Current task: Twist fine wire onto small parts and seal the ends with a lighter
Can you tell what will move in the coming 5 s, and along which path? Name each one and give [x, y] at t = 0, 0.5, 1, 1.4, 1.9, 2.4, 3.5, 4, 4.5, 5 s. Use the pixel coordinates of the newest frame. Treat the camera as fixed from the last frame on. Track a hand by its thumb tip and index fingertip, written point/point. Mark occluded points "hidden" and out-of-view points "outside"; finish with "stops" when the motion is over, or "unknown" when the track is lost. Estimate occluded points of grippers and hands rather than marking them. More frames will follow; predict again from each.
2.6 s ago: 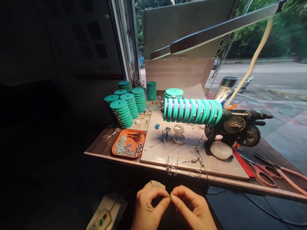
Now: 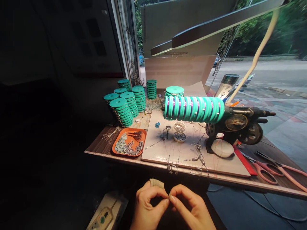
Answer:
small blue part with fine wire: [169, 197] [173, 193] [171, 193] [169, 194] [169, 194] [167, 196] stops
left hand: [168, 199]/[169, 203] [171, 198]/[169, 190] [168, 192]/[167, 194] [166, 194]/[167, 197] [166, 194]/[168, 196] [162, 194]/[167, 203] [163, 194]/[167, 200] stops
right hand: [171, 196]/[170, 204] [177, 198]/[176, 204] unknown

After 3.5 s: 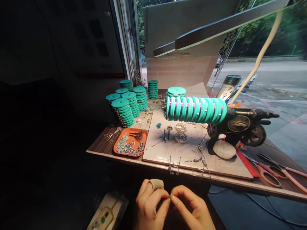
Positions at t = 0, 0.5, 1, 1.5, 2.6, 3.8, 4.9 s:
left hand: [164, 195]/[169, 201] [165, 195]/[169, 201] [165, 195]/[168, 201] [165, 195]/[168, 200] [166, 197]/[168, 196] [164, 190]/[164, 195] [168, 194]/[166, 200]
right hand: [172, 196]/[172, 203] [173, 196]/[172, 203] [173, 196]/[172, 203] [173, 196]/[173, 203] [173, 196]/[172, 203] [189, 156]/[185, 159] [168, 196]/[172, 207]

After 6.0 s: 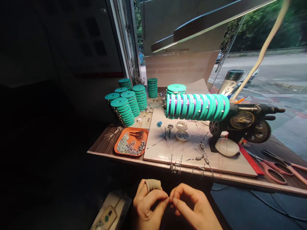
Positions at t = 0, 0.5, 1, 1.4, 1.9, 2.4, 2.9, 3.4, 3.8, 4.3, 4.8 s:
right hand: [172, 197]/[176, 208] [173, 198]/[177, 206] [170, 197]/[170, 204] [173, 195]/[172, 203] [172, 195]/[172, 205] [172, 195]/[171, 206] stops

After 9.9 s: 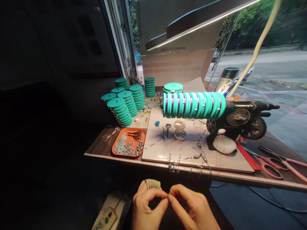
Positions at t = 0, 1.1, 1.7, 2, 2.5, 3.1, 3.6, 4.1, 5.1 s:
small blue part with fine wire: [168, 195] [167, 198] [167, 198] [167, 198] [167, 202] [166, 200] stops
left hand: [166, 197]/[168, 200] [159, 196]/[164, 205] [160, 194]/[164, 204] [160, 195]/[165, 205] [163, 195]/[164, 210] [161, 193]/[161, 201] [164, 200]/[165, 199] [162, 199]/[164, 203] [165, 197]/[167, 206]
right hand: [171, 196]/[171, 205] [171, 199]/[168, 207] [171, 199]/[168, 204] [171, 199]/[169, 205] [171, 204]/[167, 206] [173, 201]/[170, 207] stops

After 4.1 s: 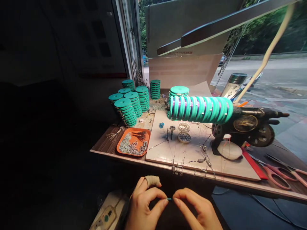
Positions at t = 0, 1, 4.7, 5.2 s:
left hand: [165, 198]/[167, 203] [169, 197]/[170, 206] [155, 180]/[147, 177] [157, 183]/[147, 177]

